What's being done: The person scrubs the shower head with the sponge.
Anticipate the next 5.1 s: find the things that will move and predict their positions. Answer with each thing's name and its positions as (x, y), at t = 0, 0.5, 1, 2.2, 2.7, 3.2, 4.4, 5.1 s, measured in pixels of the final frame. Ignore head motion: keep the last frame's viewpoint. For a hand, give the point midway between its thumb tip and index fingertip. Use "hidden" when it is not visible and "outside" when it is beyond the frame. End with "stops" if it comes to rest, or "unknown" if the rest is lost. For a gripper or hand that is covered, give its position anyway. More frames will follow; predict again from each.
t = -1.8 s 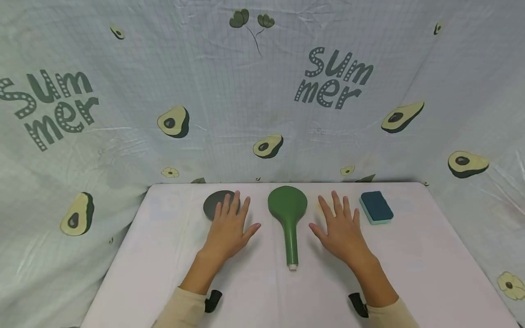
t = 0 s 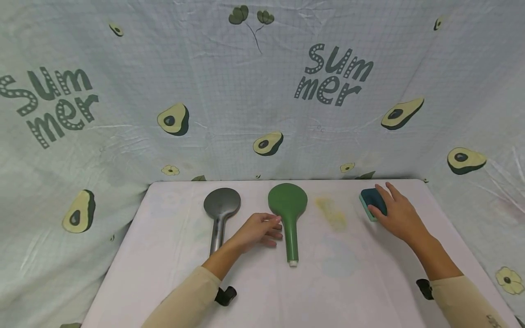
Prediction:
green shower head: (288, 207) (288, 207) (287, 207) (287, 195) (285, 186) (284, 177) (292, 157) (288, 175)
blue and mint sponge: (372, 203) (372, 203) (372, 203) (371, 198) (369, 199) (364, 191) (288, 183) (295, 141)
left hand: (277, 220) (285, 226) (289, 228) (288, 216) (283, 213) (280, 211) (282, 204) (283, 209)
right hand: (368, 197) (371, 195) (371, 196) (368, 199) (367, 199) (362, 191) (287, 195) (293, 152)

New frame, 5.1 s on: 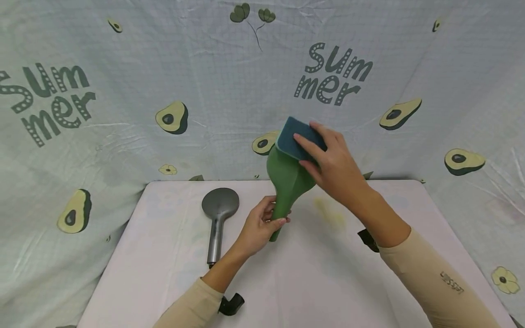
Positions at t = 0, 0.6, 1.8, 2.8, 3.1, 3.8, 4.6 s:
green shower head: (288, 175) (291, 152) (294, 153) (292, 152) (291, 172) (287, 153) (276, 153)
blue and mint sponge: (297, 139) (276, 175) (278, 179) (276, 179) (306, 133) (283, 182) (286, 181)
left hand: (283, 209) (278, 204) (279, 204) (278, 204) (281, 207) (279, 201) (271, 195)
right hand: (294, 151) (274, 186) (276, 188) (273, 190) (299, 143) (281, 191) (283, 191)

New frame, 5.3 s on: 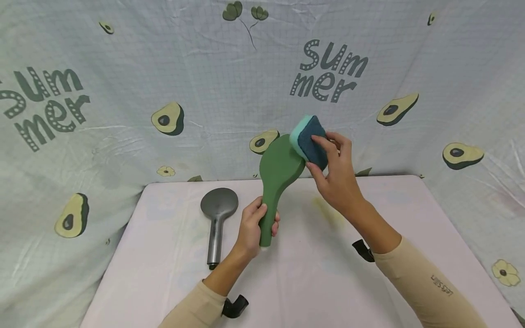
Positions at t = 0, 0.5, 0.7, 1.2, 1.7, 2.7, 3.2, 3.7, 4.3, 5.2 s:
green shower head: (278, 169) (265, 162) (272, 165) (266, 158) (289, 182) (294, 188) (291, 196) (308, 173) (278, 176) (276, 173)
blue and mint sponge: (309, 142) (287, 174) (307, 148) (309, 167) (322, 151) (326, 157) (307, 167) (285, 190) (308, 178) (313, 185)
left hand: (267, 202) (262, 199) (262, 201) (259, 195) (263, 207) (268, 210) (272, 212) (270, 209) (264, 202) (270, 198)
right hand: (306, 152) (287, 184) (305, 155) (313, 164) (323, 152) (321, 162) (302, 180) (284, 199) (303, 188) (307, 194)

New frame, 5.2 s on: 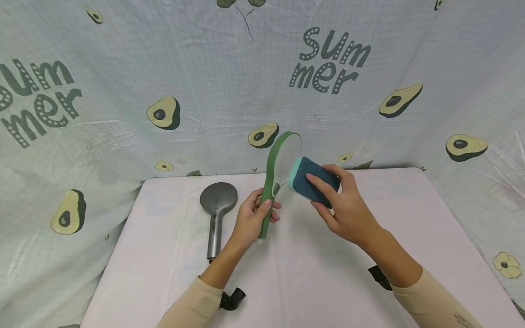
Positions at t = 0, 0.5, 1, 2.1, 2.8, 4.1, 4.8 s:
green shower head: (275, 169) (287, 194) (292, 186) (288, 185) (282, 179) (264, 164) (265, 164)
blue and mint sponge: (313, 180) (287, 172) (295, 152) (293, 157) (289, 154) (298, 151) (298, 139)
left hand: (269, 194) (282, 202) (283, 210) (280, 209) (276, 201) (264, 197) (267, 201)
right hand: (306, 190) (283, 182) (287, 164) (286, 170) (286, 163) (289, 163) (292, 150)

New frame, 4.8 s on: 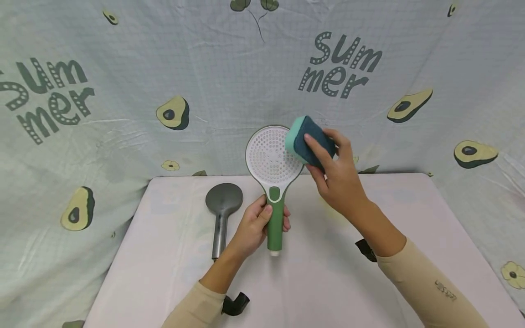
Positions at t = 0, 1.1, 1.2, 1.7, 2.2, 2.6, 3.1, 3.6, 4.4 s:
green shower head: (274, 166) (279, 176) (277, 178) (266, 179) (267, 176) (272, 174) (271, 165) (271, 160) (276, 161)
blue and mint sponge: (308, 142) (314, 148) (313, 150) (318, 167) (325, 180) (320, 188) (299, 179) (284, 230) (290, 209)
left hand: (275, 203) (276, 202) (276, 200) (267, 197) (257, 178) (262, 179) (265, 166) (258, 159) (263, 163)
right hand: (301, 153) (313, 155) (311, 159) (317, 171) (324, 183) (318, 192) (295, 189) (283, 236) (288, 218)

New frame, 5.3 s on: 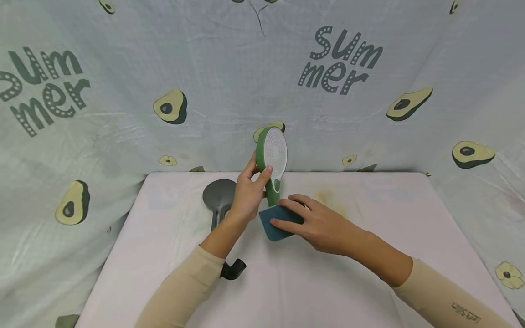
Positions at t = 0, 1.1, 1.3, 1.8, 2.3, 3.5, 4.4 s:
green shower head: (272, 159) (255, 156) (244, 155) (244, 156) (239, 151) (236, 153) (243, 153)
blue and mint sponge: (280, 221) (288, 191) (284, 204) (278, 183) (299, 196) (291, 210) (289, 216)
left hand: (262, 156) (243, 157) (235, 159) (235, 162) (229, 157) (224, 157) (232, 157)
right hand: (282, 223) (285, 203) (283, 211) (275, 193) (296, 194) (286, 217) (288, 220)

